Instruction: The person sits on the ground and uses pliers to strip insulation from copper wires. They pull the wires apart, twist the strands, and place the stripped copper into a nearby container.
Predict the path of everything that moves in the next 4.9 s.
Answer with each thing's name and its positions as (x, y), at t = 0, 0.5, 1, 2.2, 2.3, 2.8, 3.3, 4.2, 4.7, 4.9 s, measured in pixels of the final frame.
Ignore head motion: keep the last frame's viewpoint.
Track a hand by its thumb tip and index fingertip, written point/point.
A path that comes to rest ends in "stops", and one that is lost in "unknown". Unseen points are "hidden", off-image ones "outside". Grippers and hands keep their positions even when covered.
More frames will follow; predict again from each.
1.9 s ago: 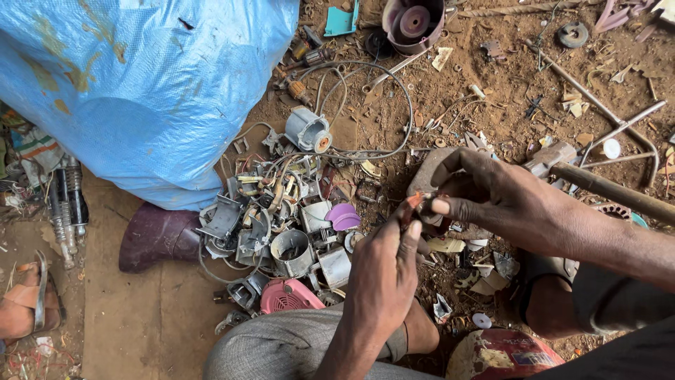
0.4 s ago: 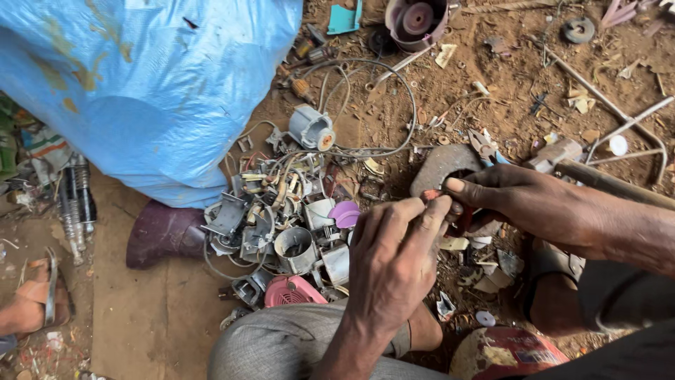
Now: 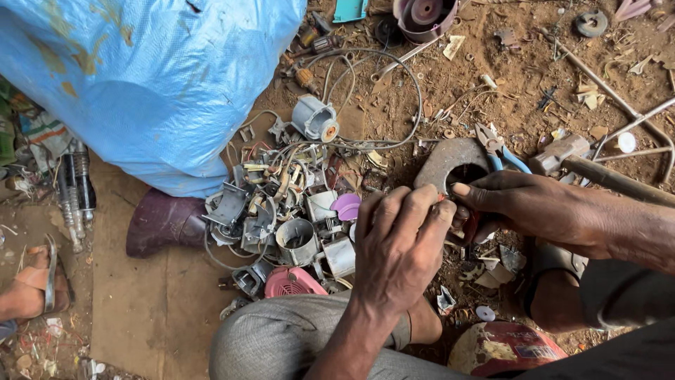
copper wire coil: (458, 216) (467, 221) (443, 214) (456, 210) (461, 208) (472, 181) (483, 209) (461, 177) (458, 176) (466, 187)
left hand: (444, 219)/(448, 204) (451, 235)/(447, 217) (430, 217)/(432, 221) (421, 217)/(416, 211) (404, 212)/(411, 214) (454, 235)/(458, 231) (474, 247)/(473, 247) (465, 208)/(441, 198) (460, 201)/(448, 199) (452, 195)/(442, 187)
right hand: (465, 185)/(466, 211) (464, 220)/(440, 199) (451, 226)/(453, 183) (490, 201)/(466, 175) (498, 193)/(461, 172) (503, 177)/(503, 162) (481, 198)/(473, 179) (464, 182)/(474, 170) (469, 179)/(464, 166) (472, 175)/(448, 154)

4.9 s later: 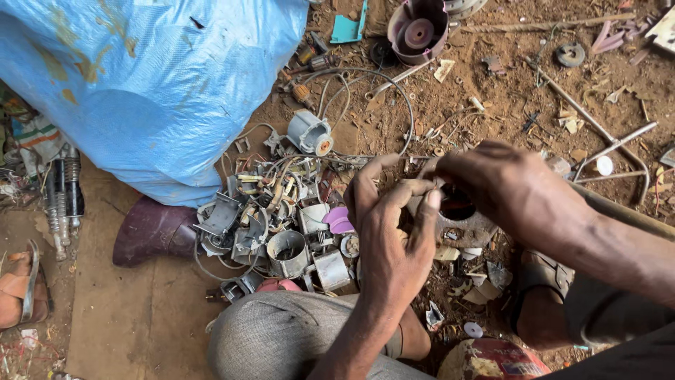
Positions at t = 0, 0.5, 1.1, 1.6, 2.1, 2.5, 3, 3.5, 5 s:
copper wire coil: (451, 192) (458, 255) (464, 218) (454, 187) (440, 181) (438, 179) (453, 196) (452, 223) (459, 206)
left hand: (438, 199)/(429, 192) (424, 224)/(431, 219) (442, 238)/(446, 225) (451, 208)/(434, 193) (444, 205)/(427, 193) (448, 202)/(429, 196) (446, 211)/(434, 200) (434, 205)/(421, 198) (447, 214)/(434, 202)
right hand: (457, 181)/(434, 161) (474, 242)/(448, 214) (468, 211)/(450, 202) (460, 183)/(449, 169) (454, 179)/(447, 164) (448, 179)/(446, 161) (464, 190)/(453, 170) (473, 215)/(436, 193) (466, 189)/(453, 171)

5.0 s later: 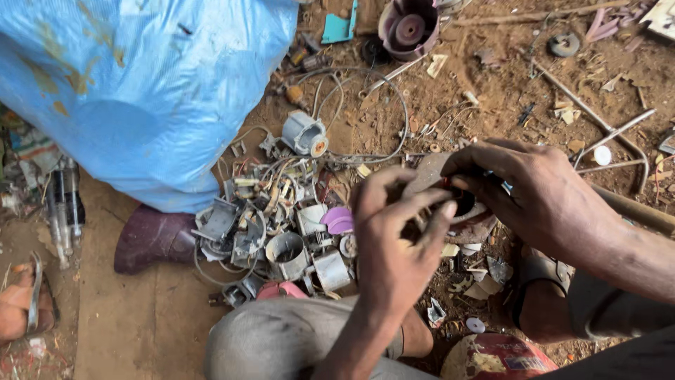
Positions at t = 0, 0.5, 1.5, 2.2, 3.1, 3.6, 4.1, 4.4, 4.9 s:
copper wire coil: (460, 203) (443, 196) (453, 243) (459, 234) (466, 231) (463, 199) (469, 207) (458, 216) (464, 237)
left hand: (448, 211)/(434, 199) (456, 214)/(442, 202) (425, 210)/(426, 207) (451, 230)/(450, 227) (446, 234)/(450, 221) (457, 214)/(448, 199) (460, 220)/(455, 205) (434, 193)/(430, 181) (438, 205)/(432, 192)
right hand: (466, 185)/(453, 167) (449, 195)/(445, 172) (468, 237)/(448, 227) (482, 217)/(457, 194) (474, 207)/(481, 210) (474, 187)/(467, 171) (474, 184)/(471, 155) (465, 198)/(449, 181) (466, 210)/(460, 189)

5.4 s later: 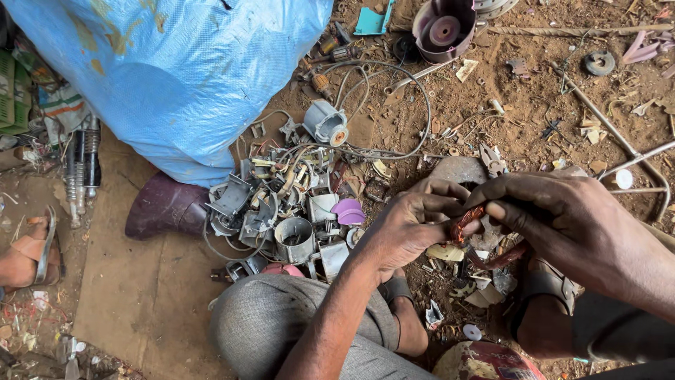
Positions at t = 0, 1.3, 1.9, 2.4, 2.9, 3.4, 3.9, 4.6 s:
copper wire coil: (483, 234) (492, 256) (492, 219) (476, 230) (474, 229) (501, 199) hidden hidden
left hand: (466, 236)/(471, 219) (464, 213)/(455, 203) (483, 204)/(472, 183) (460, 213)/(456, 203) (465, 241)/(472, 236) (477, 237)/(467, 219) (238, 211)/(213, 201) (329, 237)/(314, 200)
right hand: (491, 217)/(484, 203) (500, 215)/(473, 208) (500, 201)/(498, 175) (479, 215)/(479, 191) (493, 238)/(484, 219) (531, 178)/(516, 170) (521, 244)/(499, 224) (604, 174)/(597, 135)

